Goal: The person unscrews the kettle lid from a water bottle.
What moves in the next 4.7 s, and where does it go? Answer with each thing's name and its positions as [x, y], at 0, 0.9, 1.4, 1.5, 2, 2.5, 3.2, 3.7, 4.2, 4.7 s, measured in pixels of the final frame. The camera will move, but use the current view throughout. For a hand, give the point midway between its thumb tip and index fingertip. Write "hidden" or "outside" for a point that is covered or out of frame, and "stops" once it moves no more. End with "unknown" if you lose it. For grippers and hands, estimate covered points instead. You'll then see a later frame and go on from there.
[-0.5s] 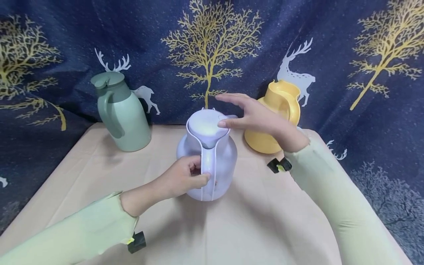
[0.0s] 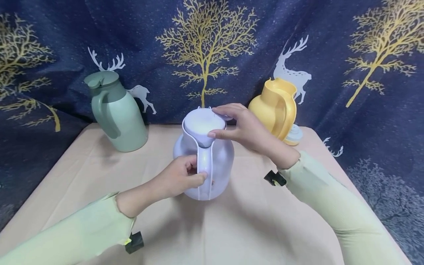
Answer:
right hand: [212, 122] [212, 120] [210, 121] [209, 120] [211, 116] [211, 121] [211, 118] [208, 120] [206, 112] [212, 121]

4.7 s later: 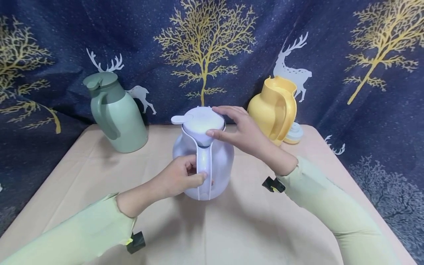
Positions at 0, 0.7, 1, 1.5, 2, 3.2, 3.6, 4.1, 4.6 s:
right hand: [211, 121] [208, 114] [211, 120] [209, 117] [212, 117] [211, 124] [213, 122] [213, 111] [208, 120]

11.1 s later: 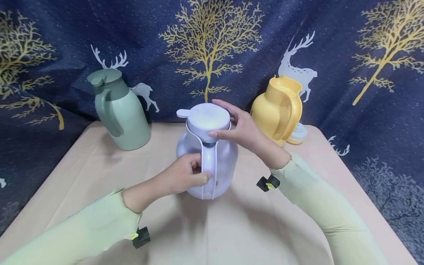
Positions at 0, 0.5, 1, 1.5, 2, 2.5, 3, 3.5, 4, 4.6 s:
lavender kettle lid: [208, 121] [209, 118] [209, 114] [218, 102] [239, 101] [270, 118] [274, 150] [267, 174] [265, 183] [274, 189]
right hand: [211, 116] [212, 113] [213, 108] [221, 93] [244, 93] [273, 109] [276, 147] [268, 169] [268, 175] [268, 178]

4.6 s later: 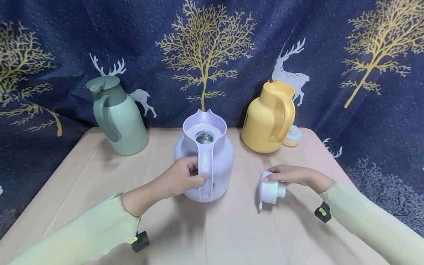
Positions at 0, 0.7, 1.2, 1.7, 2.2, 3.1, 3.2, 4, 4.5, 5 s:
lavender thermos kettle: [204, 158] [204, 158] [204, 158] [204, 158] [205, 158] [204, 158] [204, 157] [202, 144] [197, 132] [194, 123]
lavender kettle lid: [270, 190] [261, 185] [259, 184] [260, 184] [257, 181] [250, 176] [247, 174] [237, 161] [232, 151] [229, 143]
left hand: [207, 179] [207, 178] [208, 177] [209, 174] [211, 175] [209, 175] [208, 175] [201, 155] [197, 137] [195, 123]
right hand: [264, 179] [249, 175] [253, 179] [263, 183] [261, 182] [257, 176] [254, 173] [242, 161] [237, 153] [235, 145]

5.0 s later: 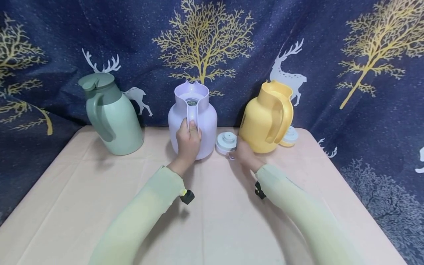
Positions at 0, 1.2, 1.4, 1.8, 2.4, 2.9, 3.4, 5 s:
left hand: [193, 123] [189, 117] [188, 118] [188, 118] [188, 118] [182, 128] [168, 181] [37, 74]
right hand: [232, 145] [228, 138] [229, 138] [228, 138] [228, 139] [229, 141] [222, 161] [120, 75]

